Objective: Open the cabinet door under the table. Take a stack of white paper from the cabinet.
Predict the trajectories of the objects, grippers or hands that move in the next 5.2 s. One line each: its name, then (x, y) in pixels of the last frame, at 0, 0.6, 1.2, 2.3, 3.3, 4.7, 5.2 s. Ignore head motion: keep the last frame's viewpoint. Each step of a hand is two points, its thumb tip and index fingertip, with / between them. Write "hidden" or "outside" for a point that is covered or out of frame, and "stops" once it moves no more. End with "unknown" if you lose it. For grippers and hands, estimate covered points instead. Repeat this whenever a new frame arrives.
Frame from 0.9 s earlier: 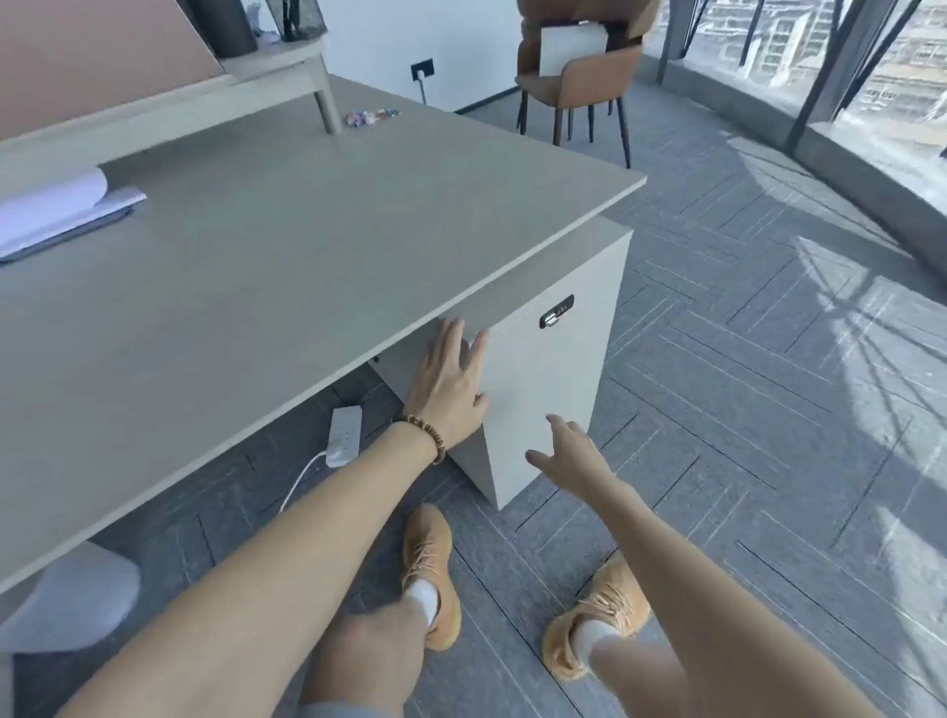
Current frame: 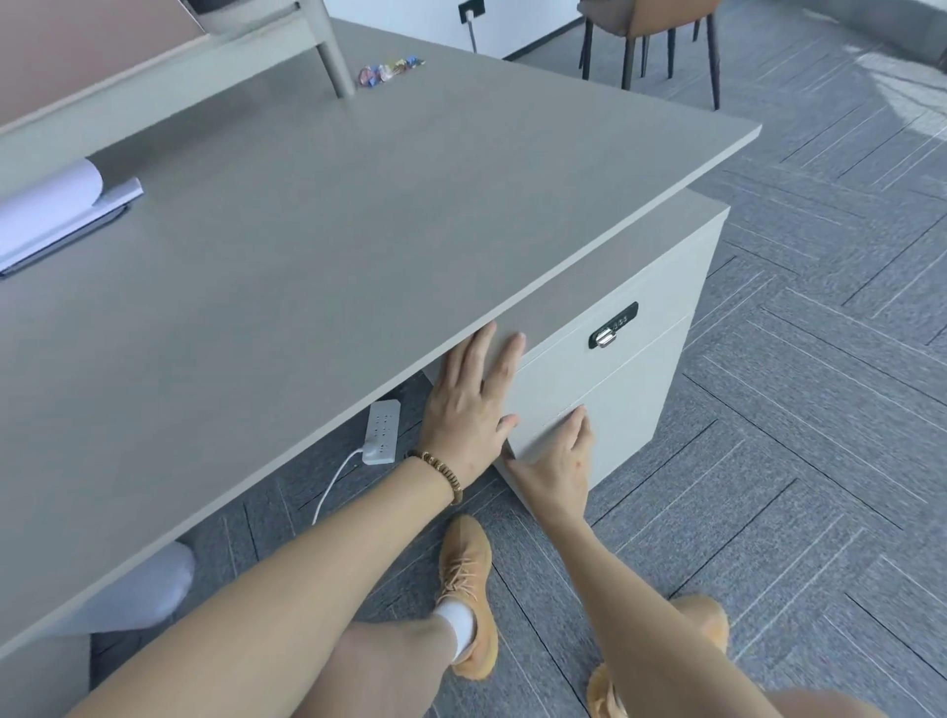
light gray cabinet door: (610, 419) (678, 451) (756, 450) (750, 418) stops
stack of white paper: hidden (565, 440) (565, 440) (565, 440) (560, 427) (676, 508) (924, 620)
left hand: (513, 423)/(511, 335) (538, 447)/(511, 349) (574, 452)/(510, 364) (587, 476)/(553, 472) (581, 477)/(534, 479) (657, 559)/(650, 540) (811, 714)/(792, 648)
right hand: (500, 450)/(580, 407) (660, 551)/(678, 455) (773, 488)/(852, 432) (617, 467)/(631, 445) (611, 445)/(618, 442) (751, 554)/(749, 554) outside

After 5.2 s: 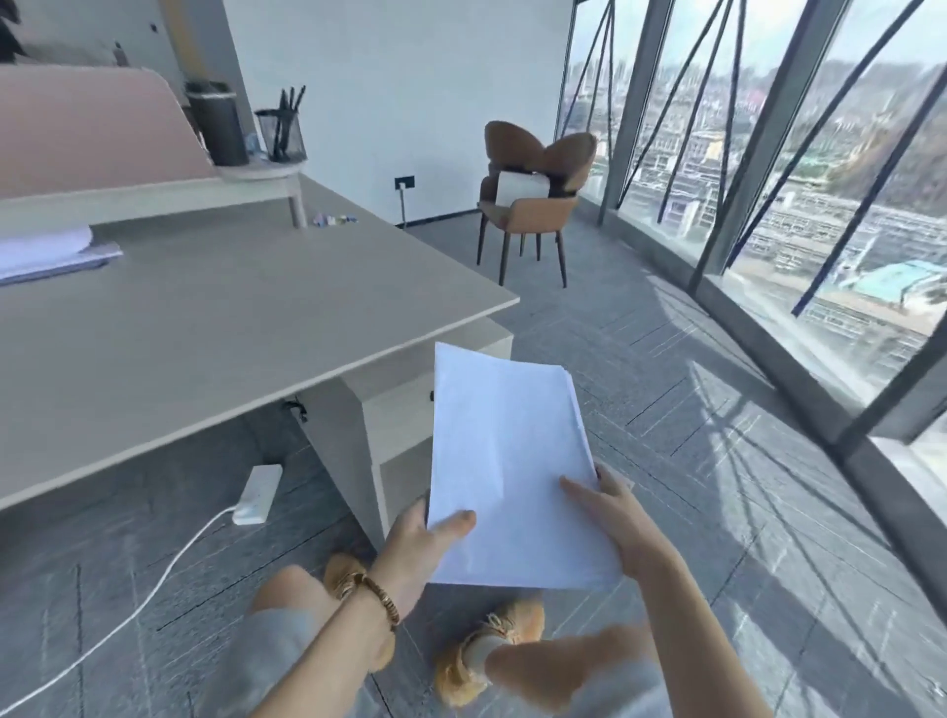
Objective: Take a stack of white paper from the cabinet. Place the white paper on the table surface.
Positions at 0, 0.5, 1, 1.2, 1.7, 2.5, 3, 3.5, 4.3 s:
stack of white paper: (512, 471) (353, 338) (260, 268) (236, 228) (231, 233) (239, 247) (251, 246) (321, 265) (338, 247)
left hand: (472, 516)/(474, 499) (298, 345)/(313, 340) (218, 303)/(214, 287) (201, 276)/(187, 253) (185, 238)/(160, 218) (224, 296)/(213, 289) (237, 286)/(230, 288) (311, 271)/(299, 273) (321, 248)/(298, 260)
right hand: (556, 481)/(563, 472) (414, 341)/(421, 328) (310, 281)/(318, 276) (298, 259)/(301, 244) (262, 184)/(280, 168) (276, 270)/(290, 251) (293, 274)/(310, 271) (351, 260)/(363, 266) (368, 238)/(388, 244)

